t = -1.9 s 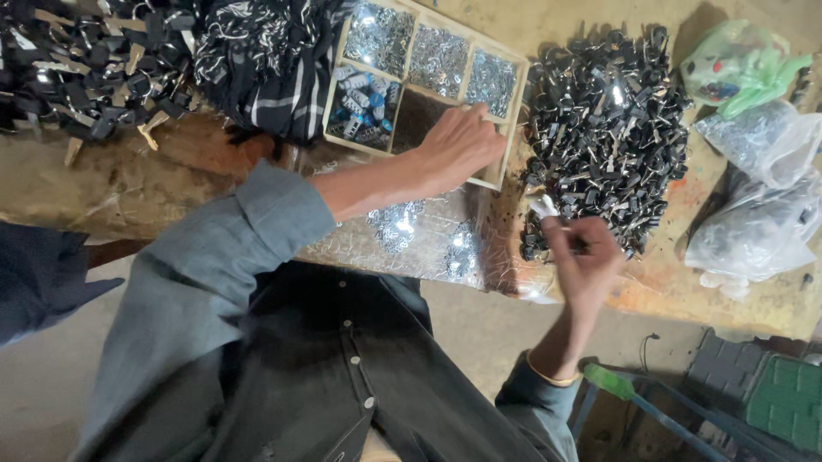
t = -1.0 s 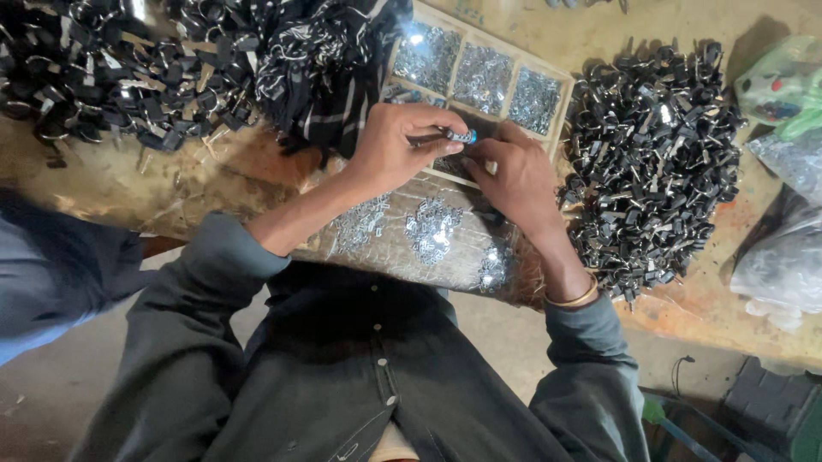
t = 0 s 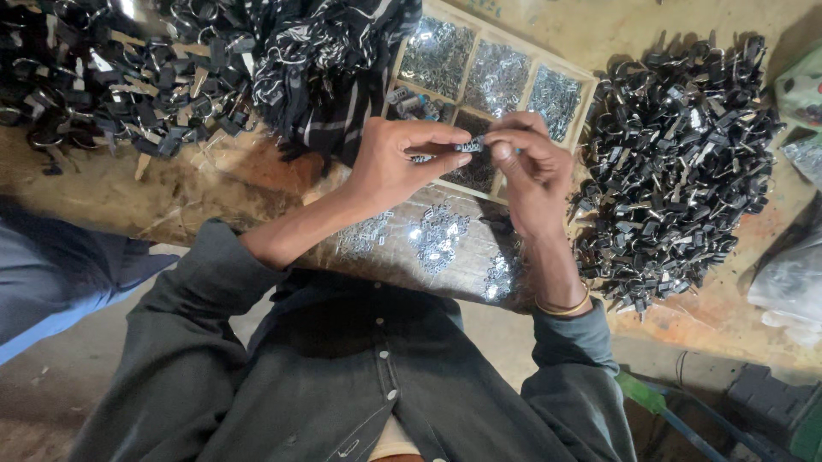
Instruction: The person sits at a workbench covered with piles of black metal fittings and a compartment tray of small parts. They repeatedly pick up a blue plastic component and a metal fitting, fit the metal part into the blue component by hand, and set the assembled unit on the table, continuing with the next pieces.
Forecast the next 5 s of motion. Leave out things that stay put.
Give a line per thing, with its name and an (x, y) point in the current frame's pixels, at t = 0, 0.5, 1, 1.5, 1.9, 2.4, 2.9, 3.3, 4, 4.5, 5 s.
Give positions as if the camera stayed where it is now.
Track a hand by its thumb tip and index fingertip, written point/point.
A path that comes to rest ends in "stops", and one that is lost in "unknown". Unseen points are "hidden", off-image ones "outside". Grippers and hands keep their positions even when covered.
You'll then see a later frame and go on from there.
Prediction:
right hand: (489, 144)/(487, 134) (477, 151)/(472, 139) (476, 156)/(470, 132) (486, 149)/(490, 141) (474, 153)/(474, 143) (479, 148)/(483, 135) (481, 150)/(483, 141) (473, 162)/(474, 146) (488, 142)/(497, 140) (473, 156)/(474, 144) (504, 132)/(507, 129)

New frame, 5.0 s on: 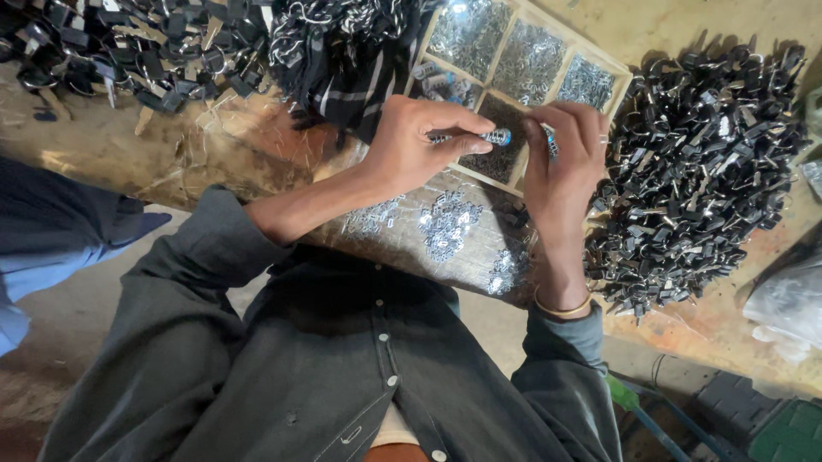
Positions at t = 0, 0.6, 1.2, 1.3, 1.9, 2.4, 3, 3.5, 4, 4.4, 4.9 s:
right hand: (531, 121)/(536, 119) (513, 132)/(515, 128) (504, 139)/(504, 130) (501, 141)/(503, 130) (502, 146)/(496, 129) (508, 138)/(512, 134) (514, 138)/(520, 136) (500, 146)/(505, 138) (501, 149)/(503, 136) (510, 129)/(517, 129) (495, 151)/(491, 132)

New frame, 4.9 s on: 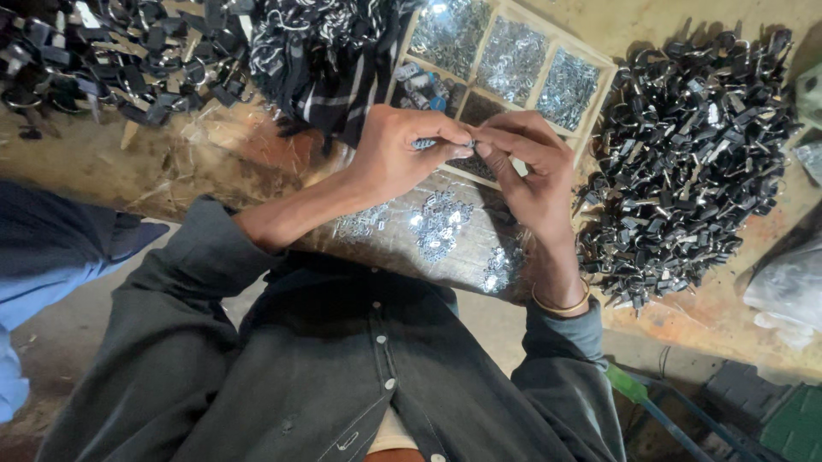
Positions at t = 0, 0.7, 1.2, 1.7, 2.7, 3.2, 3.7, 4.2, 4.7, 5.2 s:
blue-tipped metal lock cylinder: (470, 144) (473, 161) (400, 282) (400, 285) (404, 281) (402, 282) (406, 281) (388, 274) (391, 271) (378, 264)
left hand: (466, 147)/(469, 135) (458, 167)/(459, 157) (391, 289)/(389, 273) (392, 291)/(392, 277) (395, 289)/(396, 279) (397, 288)/(394, 275) (398, 290)/(397, 278) (382, 283)/(377, 271) (385, 280)/(381, 268) (372, 274)/(367, 263)
right hand: (481, 147)/(476, 129) (500, 253)/(509, 244) (461, 296)/(498, 275) (458, 301)/(464, 294) (419, 294)/(424, 281) (433, 302)/(441, 303) (412, 290)/(426, 286) (414, 295)/(415, 280) (428, 280)/(425, 272) (401, 291)/(403, 281)

